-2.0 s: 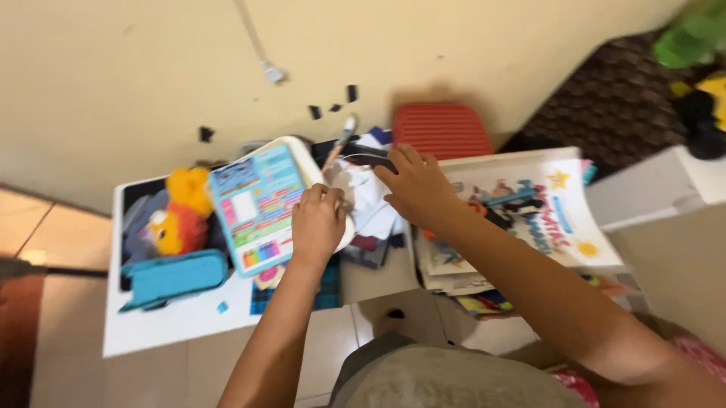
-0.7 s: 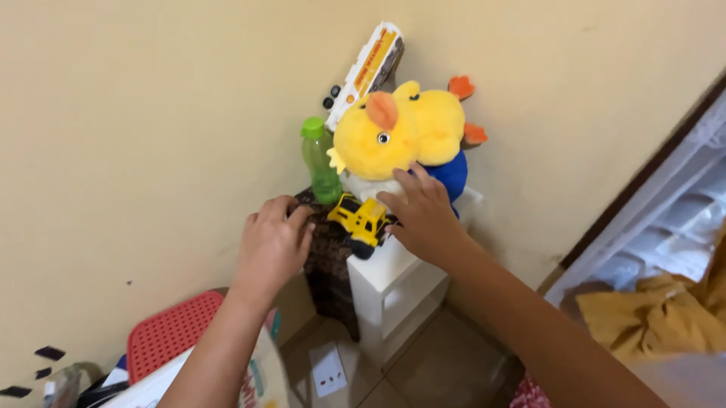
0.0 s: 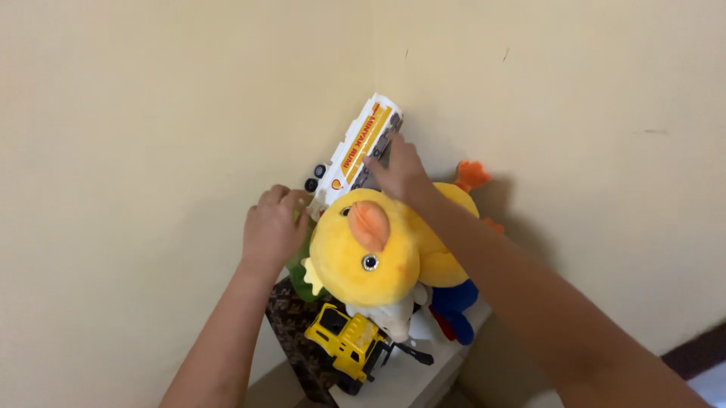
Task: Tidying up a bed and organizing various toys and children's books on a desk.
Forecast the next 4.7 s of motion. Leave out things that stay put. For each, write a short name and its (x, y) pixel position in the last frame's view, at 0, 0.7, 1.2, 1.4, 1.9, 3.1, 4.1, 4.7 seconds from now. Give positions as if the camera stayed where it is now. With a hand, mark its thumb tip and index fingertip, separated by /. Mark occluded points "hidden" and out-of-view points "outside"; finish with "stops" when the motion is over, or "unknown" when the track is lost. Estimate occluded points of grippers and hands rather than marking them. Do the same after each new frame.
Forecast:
white toy tanker truck: (358, 151) (366, 138) (254, 137) (205, 235) (249, 395) hidden outside outside
yellow toy construction vehicle: (349, 343) (349, 343) (349, 343) (349, 343) (331, 335) outside outside outside
left hand: (306, 214)/(306, 197) (308, 200)/(300, 185) (295, 200)/(219, 164) (253, 262)/(143, 264) (286, 404)/outside unknown
right hand: (367, 161)/(392, 134) (349, 144)/(397, 125) (253, 183)/(257, 96) (237, 264)/(214, 185) (340, 364)/(326, 315) outside outside outside

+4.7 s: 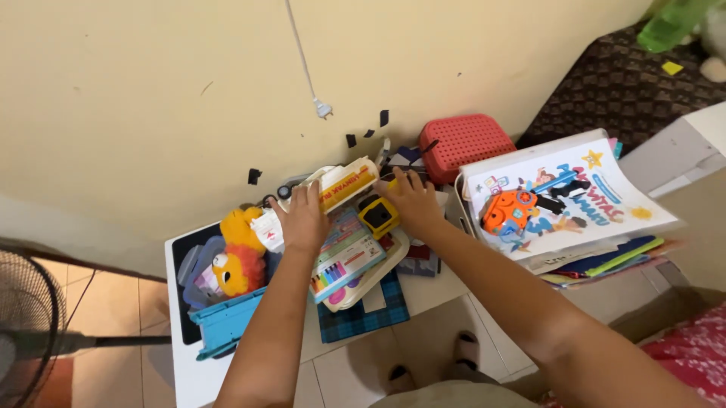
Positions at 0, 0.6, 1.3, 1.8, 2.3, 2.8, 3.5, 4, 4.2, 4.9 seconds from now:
white toy tanker truck: (331, 195) (315, 204) stops
yellow toy construction vehicle: (380, 212) (396, 205) stops
green water bottle: (674, 23) (674, 23) (674, 23) (674, 23) (674, 23) outside outside outside outside (431, 111)
small yellow scrap: (672, 68) (672, 68) (672, 68) (672, 68) (672, 68) (663, 57) (683, 93) (702, 129) (691, 144) (464, 164)
left hand: (322, 216)/(314, 183) (513, 145)/(522, 103) outside (678, 51)/(670, 18) (671, 42)/outside (707, 22)/outside (692, 31)/outside outside (715, 108)/(721, 32) (434, 168)/(409, 109)
right hand: (400, 208)/(375, 185) (546, 159)/(559, 106) outside (724, 88)/outside (667, 95)/(671, 68) (667, 81)/(666, 63) (677, 102)/(673, 93) (715, 131)/(714, 122) (704, 147)/(701, 138) (469, 168)/(464, 162)

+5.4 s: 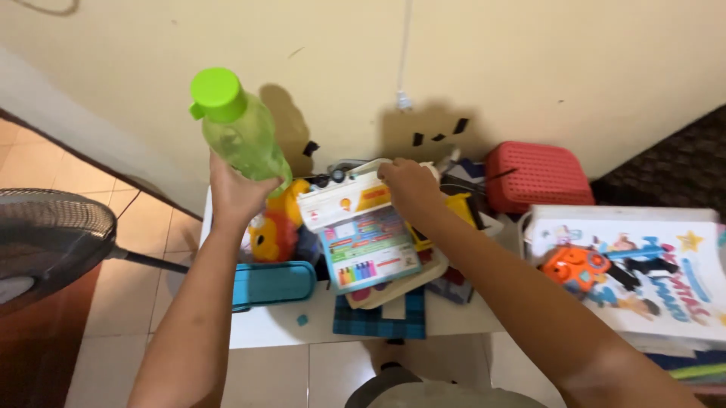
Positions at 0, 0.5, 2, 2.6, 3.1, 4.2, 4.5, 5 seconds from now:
green water bottle: (242, 134) (210, 172) (220, 194) (265, 220) hidden hidden hidden hidden
left hand: (280, 174)/(240, 134) (245, 202)/(205, 175) (262, 213)/(206, 201) (427, 227)/(395, 188) outside outside outside outside
right hand: (388, 181)/(384, 178) (349, 190)/(350, 190) (364, 215)/(363, 203) (510, 258)/(506, 228) outside outside outside outside

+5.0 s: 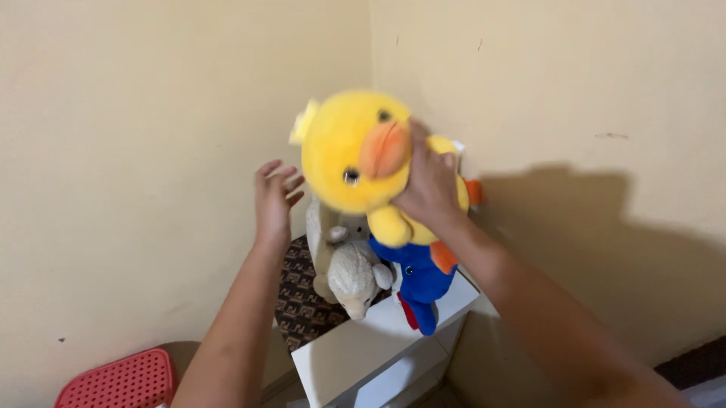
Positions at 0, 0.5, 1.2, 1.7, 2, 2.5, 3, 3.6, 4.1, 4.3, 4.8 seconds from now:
yellow plush duck: (380, 168) (396, 137) (340, 115) (335, 144) (330, 164) (355, 177) (381, 147) (379, 148) (342, 102) (330, 89) (357, 119)
grey plush dinosaur: (358, 183) (359, 212) (279, 186) (267, 226) (276, 247) (287, 258) (294, 271) (283, 243) stops
small white plush rabbit: (325, 175) (325, 175) (325, 175) (325, 175) (325, 175) (325, 175) (325, 175) (338, 179) (307, 142) (309, 173) (315, 148)
left hand: (283, 172)/(280, 161) (375, 221)/(346, 193) (285, 222)/(250, 190) (287, 264)/(238, 246) (290, 282)/(251, 254) (298, 288)/(269, 261) (307, 224)/(292, 201) (345, 190)/(320, 175) (315, 158)/(295, 125) (315, 179)/(301, 148) (326, 176)/(315, 144)
right hand: (371, 189)/(411, 118) (383, 160)/(452, 100) (330, 139)/(404, 86) (332, 167)/(402, 112) (323, 185)/(394, 126) (344, 198)/(412, 136) (368, 172)/(446, 119) (391, 177)/(456, 127) (343, 129)/(415, 86) (327, 118)/(389, 80) (354, 151)/(384, 125)

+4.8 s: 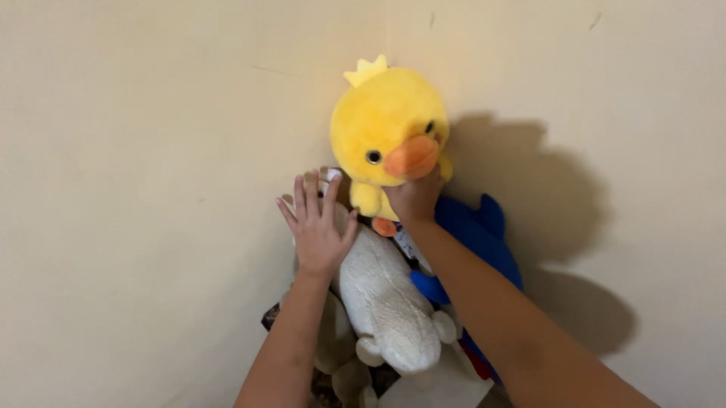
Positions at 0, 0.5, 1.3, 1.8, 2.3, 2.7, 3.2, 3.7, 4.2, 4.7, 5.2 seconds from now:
yellow plush duck: (391, 142) (394, 144) (388, 150) (392, 155) (389, 162) (393, 158) (378, 139) (386, 158) (393, 176) stops
grey plush dinosaur: (335, 334) (335, 334) (335, 334) (335, 334) (335, 334) (335, 334) (335, 334) (335, 334) (335, 334) (335, 334) (311, 314)
small white plush rabbit: (329, 179) (320, 209) stops
blue plush dolphin: (474, 244) (474, 244) (481, 277) (529, 313) (540, 325) (533, 308) (540, 291) (538, 284) (537, 307) (593, 377) outside
left hand: (352, 215)/(334, 177) (385, 224)/(377, 184) (384, 238)/(391, 196) (394, 241)/(394, 197) (404, 228)/(389, 192) (430, 219)/(383, 187) (405, 192)/(371, 178) (412, 203)/(396, 200) (412, 246)/(395, 213) (418, 298)/(407, 274) (356, 345)/(316, 320)
right hand: (376, 174)/(416, 139) (416, 232)/(431, 183) (464, 281)/(478, 233) (481, 276)/(467, 239) (479, 286)/(456, 260) (469, 277)/(448, 250) (478, 279)/(452, 249) (475, 272)/(451, 247) (472, 273)/(456, 252) (530, 325)/(518, 275) (552, 390)/(554, 322)

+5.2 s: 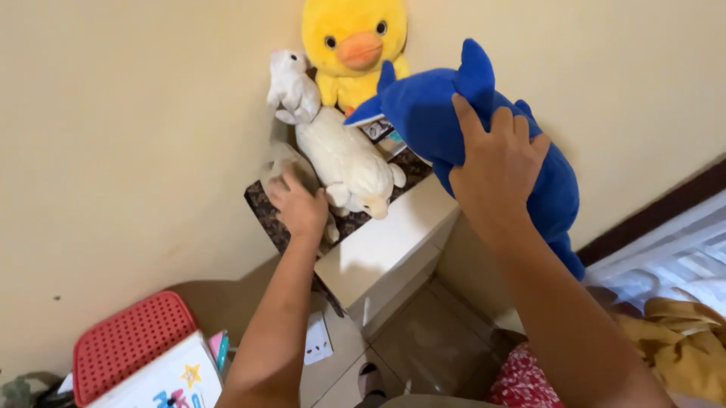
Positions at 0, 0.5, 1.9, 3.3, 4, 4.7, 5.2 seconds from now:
grey plush dinosaur: (286, 176) (278, 187) (241, 191) (221, 203) (203, 214) (229, 207) (219, 207)
blue plush dolphin: (482, 147) (394, 171) (305, 206) (287, 210) (274, 206) (298, 211) (290, 214)
left hand: (323, 189)/(288, 165) (307, 221)/(258, 208) (269, 236)/(221, 216) (259, 246)/(206, 230) (254, 261)/(196, 248) (268, 251)/(216, 234) (260, 253)/(205, 238)
right hand: (456, 162)/(455, 98) (401, 206)/(392, 140) (294, 244)/(272, 189) (290, 252)/(281, 199) (312, 240)/(296, 211) (320, 248)/(313, 202) (306, 261)/(294, 209)

